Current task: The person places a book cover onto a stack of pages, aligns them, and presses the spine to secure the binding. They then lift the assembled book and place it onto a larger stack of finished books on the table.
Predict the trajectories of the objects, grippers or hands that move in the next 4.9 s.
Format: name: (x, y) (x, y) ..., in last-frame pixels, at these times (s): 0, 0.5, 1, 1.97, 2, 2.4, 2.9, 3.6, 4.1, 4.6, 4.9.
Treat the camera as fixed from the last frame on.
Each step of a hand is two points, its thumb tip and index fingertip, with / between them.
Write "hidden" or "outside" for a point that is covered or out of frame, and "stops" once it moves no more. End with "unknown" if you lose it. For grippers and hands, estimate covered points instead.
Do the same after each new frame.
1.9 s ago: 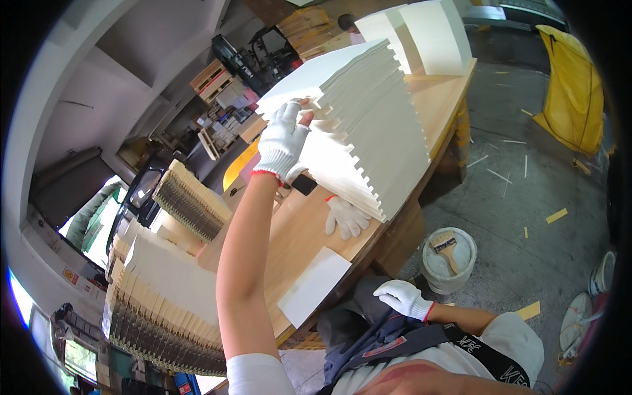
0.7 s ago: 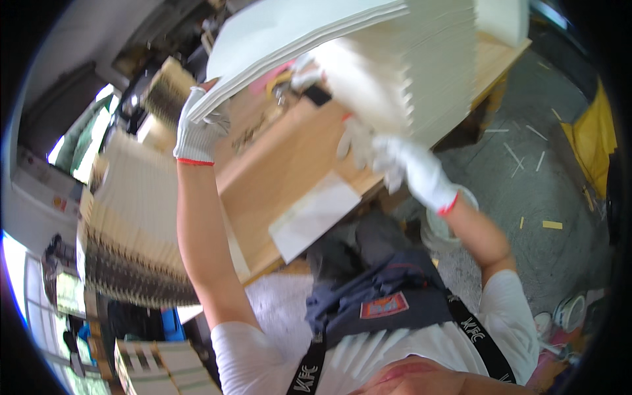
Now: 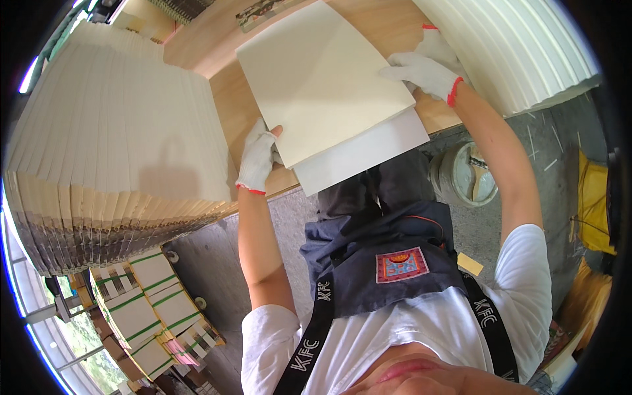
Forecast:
left hand: (280, 126)/(278, 113) (303, 169)/(278, 151) (310, 175)/(287, 163) (308, 176)/(286, 159) (309, 176)/(287, 160) (310, 173)/(287, 159) (336, 184)/(324, 146) (332, 183)/(328, 141) (323, 178)/(332, 159) (325, 173)/(333, 149) (316, 150)/(314, 142)
right hand: (380, 71)/(390, 77) (406, 106)/(417, 75) (401, 130)/(414, 89) stops

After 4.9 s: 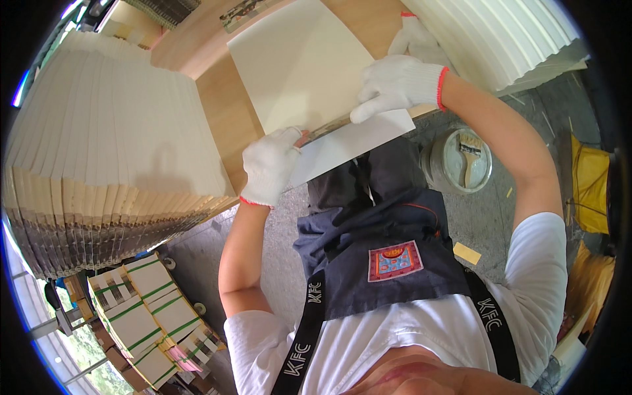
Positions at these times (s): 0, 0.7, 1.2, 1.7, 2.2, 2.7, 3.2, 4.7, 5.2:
bundle of cream book covers: (304, 71) (309, 71) (309, 59) (300, 60) (304, 58) (306, 58) (313, 56) (305, 69) (302, 63)
spare white glove with red cuff: (417, 39) (417, 39) (417, 39) (401, 103) (284, 174) (278, 171) (384, 112) (418, 52) (418, 52)
left hand: (301, 143)/(299, 135) (298, 135)/(285, 126) (310, 126)/(340, 106) (335, 119)/(341, 92) (347, 117)/(346, 88) (338, 116)/(355, 95) (336, 113)/(328, 98) (300, 153)/(306, 138) (271, 119)/(276, 110)
right hand: (370, 111)/(387, 100) (361, 99)/(369, 93) (366, 76)/(371, 71) (408, 92)/(392, 77) (294, 161)/(279, 152) (281, 167)/(279, 162) (385, 113)/(382, 107) (388, 97)/(365, 92) (372, 62)/(362, 58)

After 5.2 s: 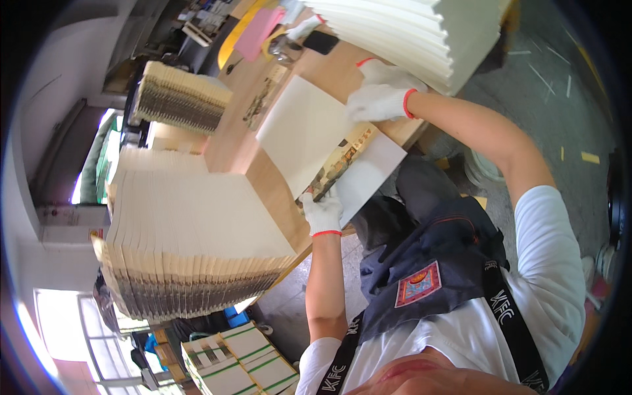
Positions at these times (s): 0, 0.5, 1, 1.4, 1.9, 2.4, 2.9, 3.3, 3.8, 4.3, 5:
bundle of cream book covers: (312, 138) (295, 147) (88, 225) (107, 236) (114, 229) hidden hidden hidden hidden hidden hidden
bundle of cream book covers: hidden hidden hidden hidden hidden outside hidden hidden hidden (306, 117) (319, 147)
left hand: (307, 190)/(309, 181) (277, 199)/(278, 194) (100, 301)/(98, 288) (119, 295)/(123, 295) (122, 295)/(135, 294) (147, 252)/(109, 249) outside outside outside (256, 165)/(256, 150) (313, 200)/(295, 197)
right hand: (355, 116)/(350, 115) (319, 109)/(312, 112) (108, 127)/(94, 127) (101, 188)/(110, 185) (122, 177)/(124, 174) (173, 183)/(187, 174) (358, 159)/(362, 154) (411, 135)/(406, 144) (420, 150)/(415, 159) (353, 68)/(351, 88) (356, 118)/(369, 104)

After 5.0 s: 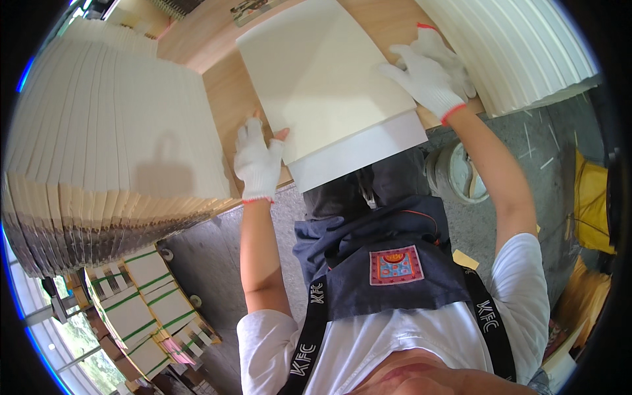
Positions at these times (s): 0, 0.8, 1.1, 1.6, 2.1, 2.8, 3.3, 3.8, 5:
left hand: (282, 135)/(260, 123) (303, 169)/(278, 151) (303, 169)/(277, 148) (301, 167)/(274, 144) (303, 170)/(285, 145) (295, 167)/(280, 156) (335, 182)/(325, 139) (323, 168)/(322, 154) (309, 134)/(290, 137)
right hand: (385, 70)/(398, 64) (398, 131)/(413, 88) unknown

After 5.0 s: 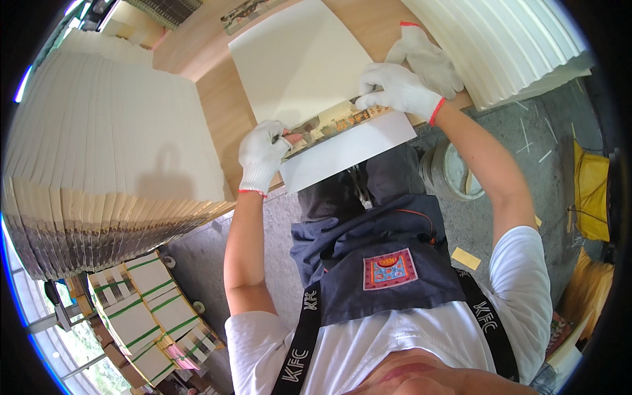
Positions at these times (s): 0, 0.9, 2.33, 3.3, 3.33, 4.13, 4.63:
bundle of cream book covers: (306, 75) (304, 75) (316, 67) (308, 66) (308, 65) (304, 63) (312, 73)
spare white glove with red cuff: (428, 57) (428, 57) (271, 168) (370, 125) (355, 132) (413, 70) (413, 70)
left hand: (298, 138)/(281, 141) (294, 138)/(289, 111) (312, 123)/(363, 105) (326, 124)/(342, 98) (328, 119)/(341, 95) (317, 118)/(342, 104) (276, 157)/(284, 148)
right hand: (362, 106)/(372, 97) (357, 103)/(373, 93) (285, 163)/(274, 158) (366, 131)/(353, 125) (345, 142)/(333, 137) (395, 109)/(381, 96) (404, 88)/(382, 91)

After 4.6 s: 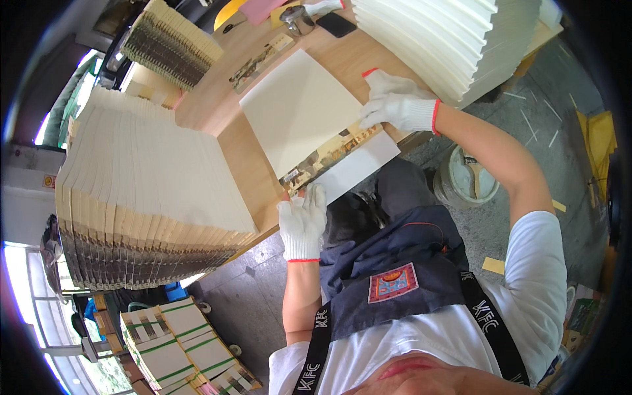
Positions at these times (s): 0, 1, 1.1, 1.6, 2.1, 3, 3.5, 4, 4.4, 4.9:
bundle of cream book covers: (308, 118) (231, 90) (172, 89) (42, 185) (66, 180) hidden hidden hidden hidden hidden
left hand: (288, 193)/(295, 185) (204, 168)/(203, 157) (141, 193)/(140, 171) (49, 261)/(48, 252) (66, 260)/(76, 258) outside unknown
right hand: (384, 113)/(366, 120) (308, 54)/(296, 46) (276, 27)/(257, 16) (42, 133)/(48, 127) (70, 132)/(88, 122) (354, 145)/(363, 155) (399, 140)/(400, 156) (407, 163)/(404, 174) (410, 161)/(407, 173) (388, 41)/(365, 64)

